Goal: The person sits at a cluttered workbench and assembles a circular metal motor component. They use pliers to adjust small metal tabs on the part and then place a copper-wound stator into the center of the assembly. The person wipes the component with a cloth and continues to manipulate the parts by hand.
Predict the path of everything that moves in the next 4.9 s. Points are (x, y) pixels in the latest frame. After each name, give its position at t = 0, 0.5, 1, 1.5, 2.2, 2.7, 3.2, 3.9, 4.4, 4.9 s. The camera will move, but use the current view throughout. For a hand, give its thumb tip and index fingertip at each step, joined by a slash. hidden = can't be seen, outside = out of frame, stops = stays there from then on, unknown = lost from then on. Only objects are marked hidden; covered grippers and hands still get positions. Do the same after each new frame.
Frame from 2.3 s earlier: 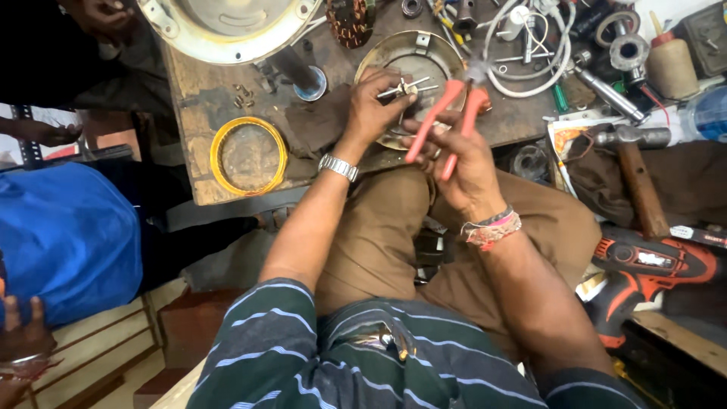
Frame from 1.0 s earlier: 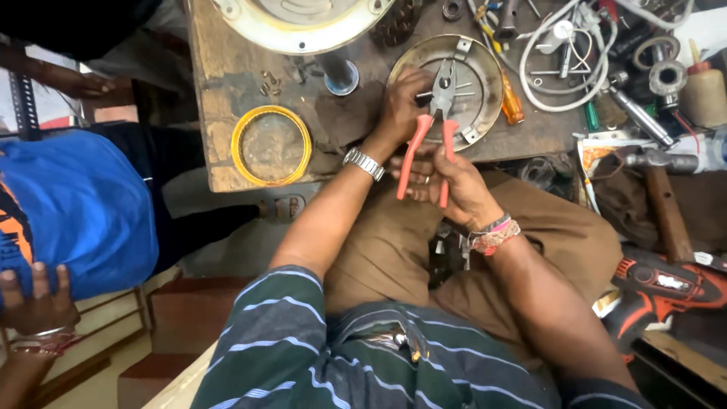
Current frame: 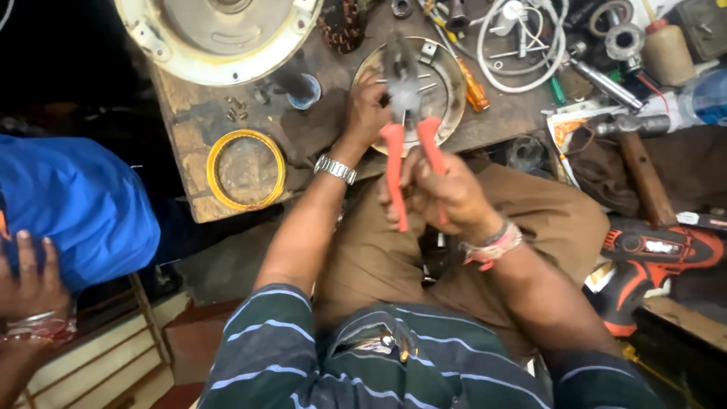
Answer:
red-handled pliers: (409, 123) (443, 107) (574, 35) (518, 43) stops
small metal puller with cross pins: (392, 91) (404, 88) (409, 90) (407, 91) (402, 86) (400, 86) (404, 89) (402, 89) (383, 83) (374, 81)
thin metal rod: hidden hidden (404, 65) (404, 65) (404, 65) (419, 42) (415, 57) hidden hidden hidden
left hand: (401, 98)/(403, 88) (405, 107)/(403, 87) (395, 99)/(390, 88) (405, 98)/(405, 79) (400, 90)/(400, 72) (401, 92)/(401, 75) (402, 95)/(399, 79) (403, 95)/(402, 78) (361, 72)/(353, 63) (338, 87)/(343, 84)
right hand: (427, 169)/(407, 180) (434, 137)/(411, 134) (554, 68)/(580, 46) (421, 69)/(421, 62) (421, 82)/(432, 70) (428, 90)/(425, 77) (425, 88)/(428, 80) (420, 90)/(424, 76) (457, 49)/(466, 42) (463, 49)/(470, 42)

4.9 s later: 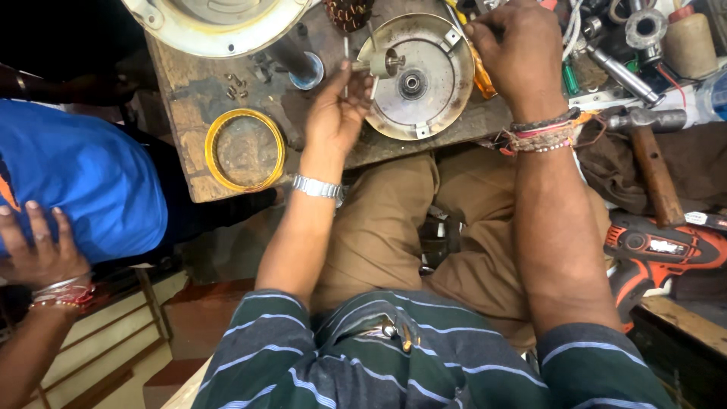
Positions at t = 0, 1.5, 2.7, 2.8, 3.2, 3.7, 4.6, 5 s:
small metal puller with cross pins: (381, 64) (409, 51) (404, 62) (406, 69) (410, 71) (421, 71) (415, 72) (414, 73)
left hand: (343, 69)/(349, 66) (366, 53)/(374, 47) (385, 47)/(381, 36) (391, 53)/(384, 43) (408, 67)/(403, 51) (421, 74)/(418, 60) stops
right hand: (474, 29)/(481, 23) (416, 73)/(431, 49) (497, 4)/(494, 14) (511, 1)/outside (502, 6)/(509, 2) (447, 57)/(454, 44) (449, 45)/(451, 37) (422, 46)/(431, 32)

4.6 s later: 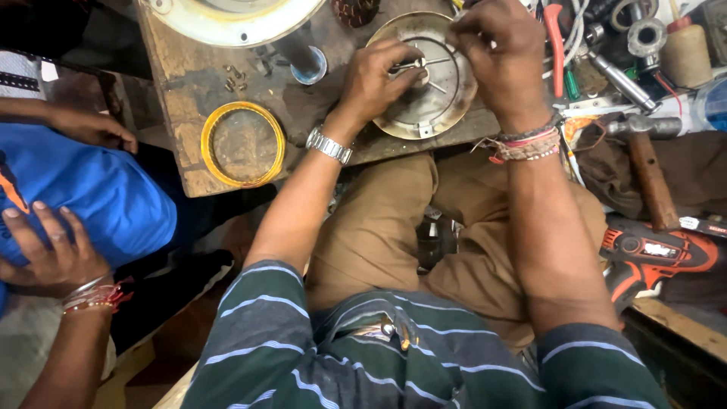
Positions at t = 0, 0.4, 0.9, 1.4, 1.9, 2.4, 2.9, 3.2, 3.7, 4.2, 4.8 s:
right hand: (456, 42)/(460, 34) (430, 42)/(440, 28) (429, 50)/(432, 31) (425, 64)/(424, 35) (428, 58)/(425, 49) (421, 66)/(426, 60) (420, 71)/(423, 62) (422, 60)/(428, 36) (416, 76)/(443, 67) (451, 49)/(466, 42) (451, 70)/(452, 61)

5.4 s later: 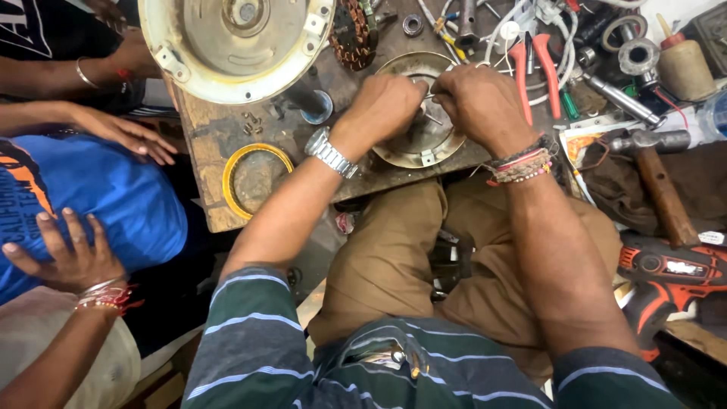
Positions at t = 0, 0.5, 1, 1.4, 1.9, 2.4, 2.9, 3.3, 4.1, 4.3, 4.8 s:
small metal puller with cross pins: (426, 106) (421, 104) (421, 105) (416, 107) (424, 110) (426, 104) (418, 108) (414, 122) (420, 110) stops
right hand: (438, 100)/(442, 91) (450, 108)/(459, 95) (448, 113)/(458, 103) (448, 116)/(458, 103) (439, 126)/(445, 110) (446, 111)/(450, 111) (427, 155)/(438, 151) (423, 151)/(441, 144) (413, 154)/(433, 141) (425, 149)/(444, 139) (419, 151)/(437, 134)

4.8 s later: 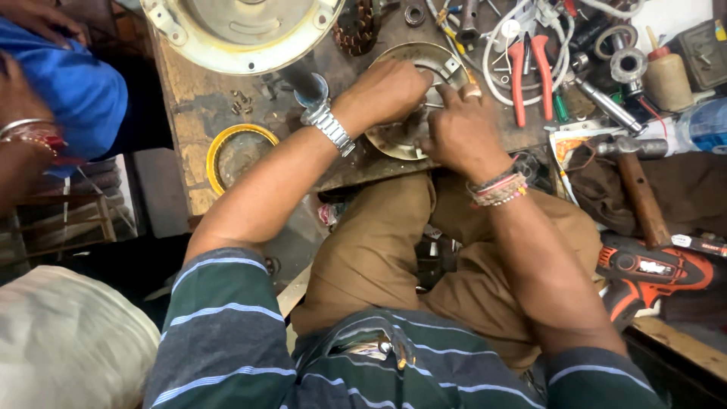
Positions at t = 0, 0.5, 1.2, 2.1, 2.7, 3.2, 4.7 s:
right hand: (420, 145)/(438, 129) (422, 137)/(434, 112) (414, 162)/(434, 151) (429, 138)/(447, 127) (428, 128)/(434, 109) (427, 133)/(441, 121) (413, 156)/(422, 125)

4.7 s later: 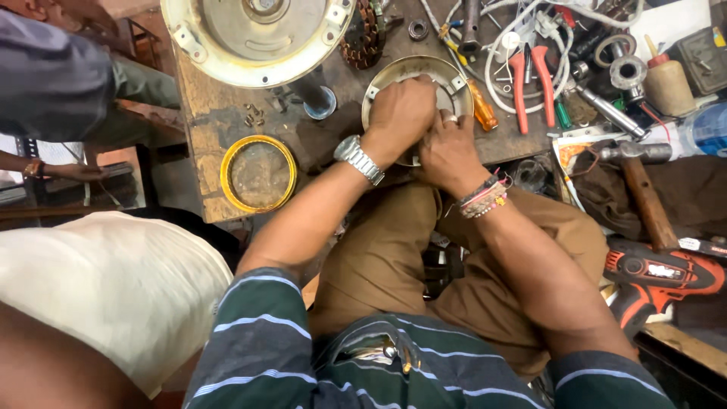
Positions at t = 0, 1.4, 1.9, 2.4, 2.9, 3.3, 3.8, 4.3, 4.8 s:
small metal puller with cross pins: hidden (425, 122) (421, 116) (418, 110) (415, 104) (416, 107) (407, 113) stops
left hand: (429, 95)/(421, 92) (432, 103)/(437, 88) (438, 93)/(429, 86) (428, 93)/(423, 84) (396, 81)/(382, 52) (350, 147)/(338, 126) (309, 121)/(368, 108) (319, 120)/(376, 111) (351, 117)/(369, 112)
right hand: (419, 166)/(427, 135) (444, 130)/(441, 122) (432, 139)/(434, 130) (420, 168)/(422, 120) (418, 171)/(407, 123) (421, 170)/(406, 122) (427, 154)/(419, 119) stops

